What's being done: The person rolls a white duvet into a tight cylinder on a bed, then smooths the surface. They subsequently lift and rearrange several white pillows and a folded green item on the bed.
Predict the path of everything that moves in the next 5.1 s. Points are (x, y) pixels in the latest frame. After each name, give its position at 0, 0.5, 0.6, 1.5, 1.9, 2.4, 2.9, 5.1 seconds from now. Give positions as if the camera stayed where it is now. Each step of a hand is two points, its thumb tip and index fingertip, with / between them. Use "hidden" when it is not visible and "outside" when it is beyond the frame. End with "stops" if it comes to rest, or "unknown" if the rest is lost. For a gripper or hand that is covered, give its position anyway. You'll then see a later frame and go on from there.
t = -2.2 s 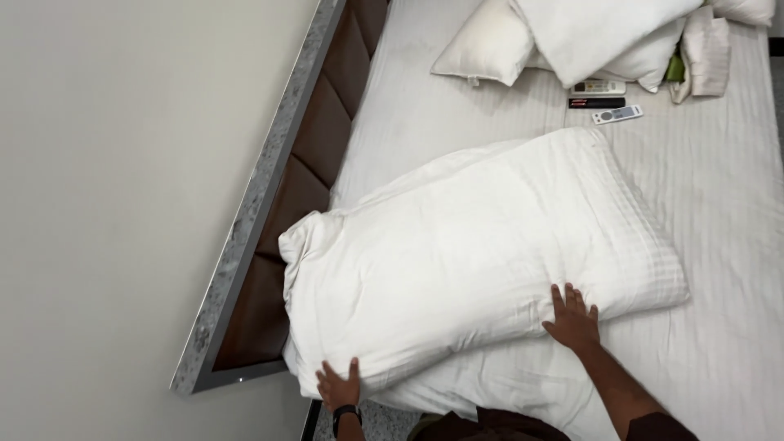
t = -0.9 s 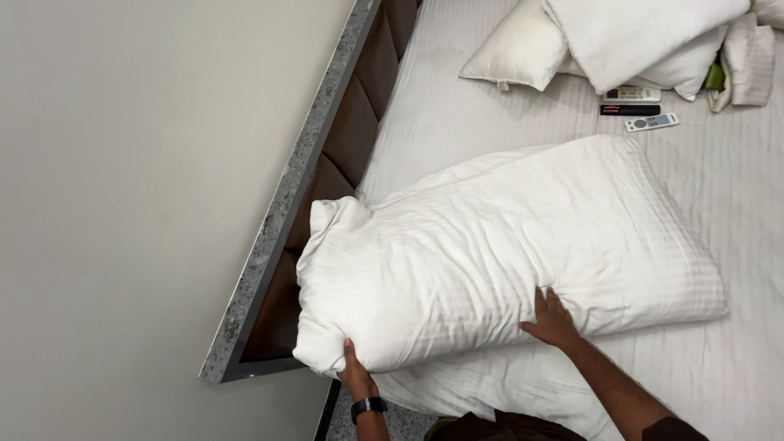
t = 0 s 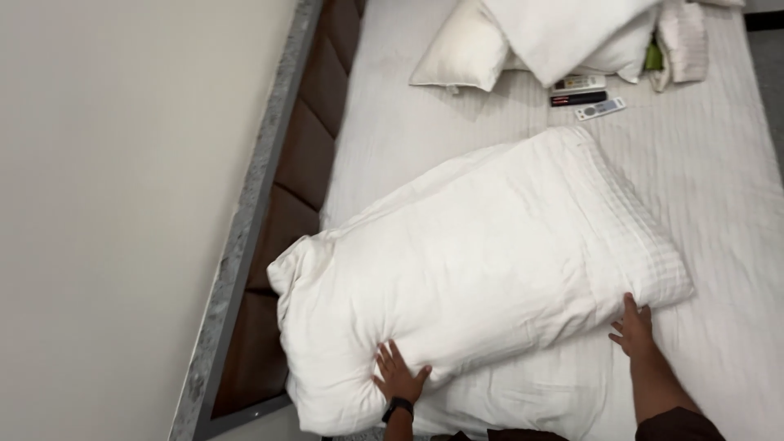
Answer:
white duvet: (472, 272) (471, 269) (468, 267) (385, 271) (369, 295) (369, 299) (379, 294) (477, 280)
left hand: (435, 358)/(391, 334) (444, 316)/(412, 299) (470, 311)/(442, 288) (458, 367)/(437, 345) (436, 409)/(431, 400) (359, 404)/(352, 414) (433, 325)/(415, 311) (329, 414)/(331, 420)
right hand: (620, 289)/(641, 301) (623, 277)/(619, 289) (621, 276)/(621, 279) (411, 383)/(390, 346) (375, 421)/(360, 401) (379, 388)/(375, 371) (494, 284)/(485, 291) (582, 301)/(610, 308)

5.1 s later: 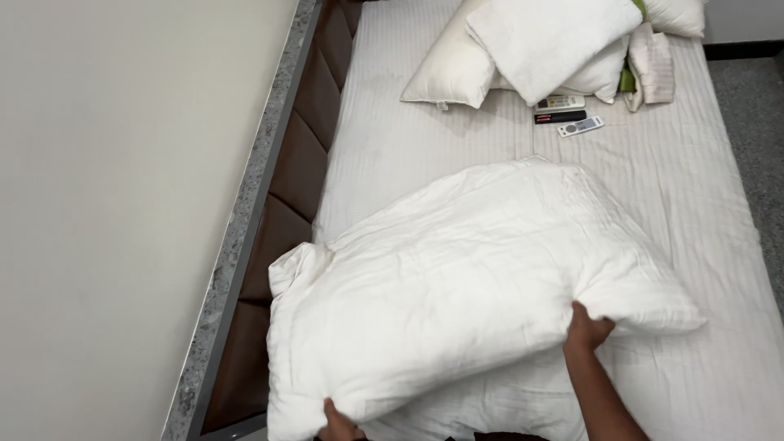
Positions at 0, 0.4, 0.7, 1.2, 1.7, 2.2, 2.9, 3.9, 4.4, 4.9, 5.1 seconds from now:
white duvet: (472, 282) (456, 267) (458, 259) (449, 232) (447, 216) (448, 210) (440, 207) (455, 218) (457, 236) (447, 214) (449, 214)
left hand: (326, 415)/(328, 423) (317, 346)/(283, 358) (406, 333)/(369, 307) (375, 268)/(351, 236) (380, 245)/(351, 219) (380, 223)/(355, 205) (317, 235)/(292, 225) (310, 230)/(309, 226) (325, 217)/(320, 205) (317, 234)/(305, 224) (318, 235)/(301, 228)
right hand: (572, 301)/(600, 309) (536, 238)/(577, 232) (509, 221)/(537, 203) (514, 266)/(533, 232) (518, 186)/(523, 162) (513, 168)/(514, 147) (510, 164)/(510, 145) (528, 147)/(540, 144) (593, 185)/(601, 198) (540, 125)/(550, 136) (537, 133)/(550, 145)

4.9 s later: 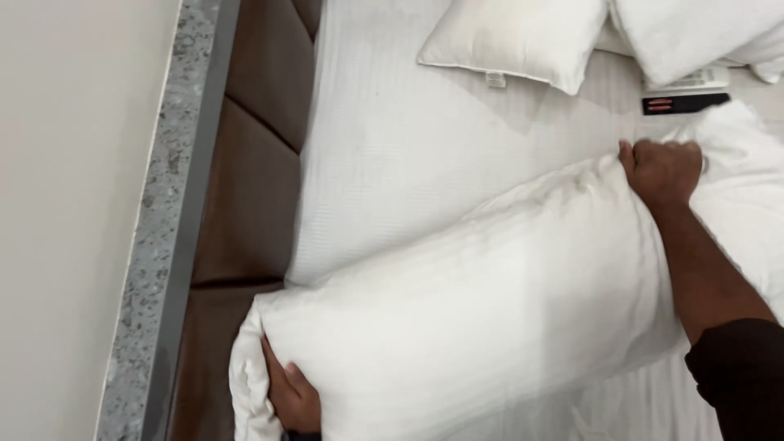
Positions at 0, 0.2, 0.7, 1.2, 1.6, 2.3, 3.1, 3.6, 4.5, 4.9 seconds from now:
white duvet: (496, 312) (499, 309) (521, 302) (496, 308) (492, 305) (524, 298) (525, 297) (533, 309) (528, 317) (551, 326)
left hand: (287, 357)/(265, 334) (289, 360)/(259, 343) (297, 353)/(267, 335) (310, 396)/(277, 382) (337, 411)/(297, 395) (360, 373)/(313, 361) (431, 402)/(360, 376) (441, 399)/(368, 365) (431, 396)/(362, 345) (422, 393)/(364, 328)
right hand: (628, 147)/(643, 165) (618, 157)/(637, 176) (620, 277)/(635, 238) (622, 248)/(645, 216) (618, 247)/(640, 214) (540, 320)/(560, 269) (491, 305)/(521, 257) (490, 231)/(509, 224) (489, 239)/(507, 239) (547, 251)/(553, 248)

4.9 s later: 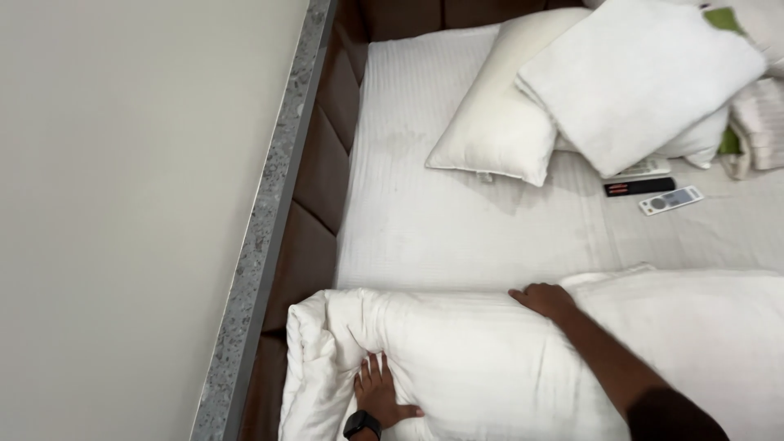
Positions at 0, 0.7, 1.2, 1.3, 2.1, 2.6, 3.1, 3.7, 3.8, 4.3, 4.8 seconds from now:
white duvet: (545, 361) (538, 379) (544, 401) (542, 400) (543, 410) stops
white striped bed sheet: (551, 239) (551, 239) (551, 239) (551, 239) (551, 239) (551, 239) outside outside outside outside outside
left hand: (426, 414)/(380, 353) (429, 422)/(379, 380) unknown
right hand: (537, 291)/(547, 292) (546, 438)/(554, 381) outside/(572, 412) outside/(575, 419) outside outside outside outside outside outside outside

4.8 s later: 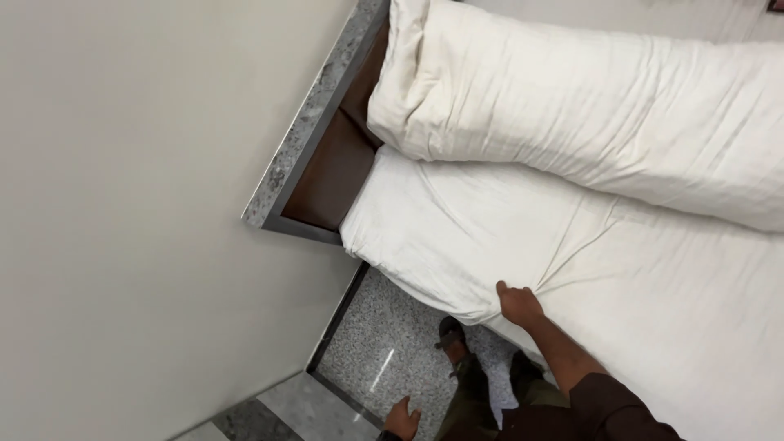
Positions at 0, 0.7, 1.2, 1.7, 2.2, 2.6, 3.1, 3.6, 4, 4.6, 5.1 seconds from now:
white striped bed sheet: (600, 245) (638, 241) (622, 235) (627, 242) (652, 255) (659, 253) (638, 260) (664, 257) (706, 258) (717, 256) (716, 229)
left hand: (422, 401)/(412, 393) (514, 314)/(483, 286) (489, 287)/(486, 287) (540, 250)/(542, 270) (620, 342)/(603, 334) (592, 311)/(592, 310) (574, 305)/(566, 316) (644, 263)/(620, 277) (658, 285)/(645, 265) (725, 331)/(705, 330) (585, 213)/(589, 214)
right hand: (510, 298)/(505, 288) (525, 284)/(519, 283) (520, 320)/(509, 295) (536, 277)/(530, 275) (569, 255)/(566, 256) (550, 313)/(562, 286) (609, 378)/(629, 375) (707, 372)/(711, 373) (741, 313)/(738, 308) (650, 270)/(653, 258) (631, 242)/(652, 212)

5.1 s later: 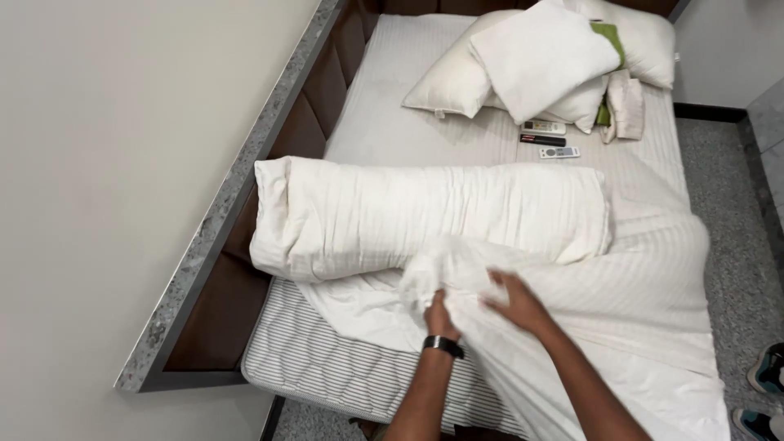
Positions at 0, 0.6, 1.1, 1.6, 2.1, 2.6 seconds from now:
white striped bed sheet: (545, 276) (573, 281) (538, 266) (542, 271) (558, 272) (524, 241)
left hand: (450, 287)/(456, 286) (381, 244)/(400, 239) (480, 294)/(474, 278) (392, 302)/(406, 311) (432, 334)/(450, 333) (216, 358)/(254, 330)
right hand: (480, 303)/(488, 276) (500, 254)/(499, 239) (350, 355)/(347, 348) (445, 353)/(454, 310) (569, 277)/(609, 261) (443, 250)/(457, 251)

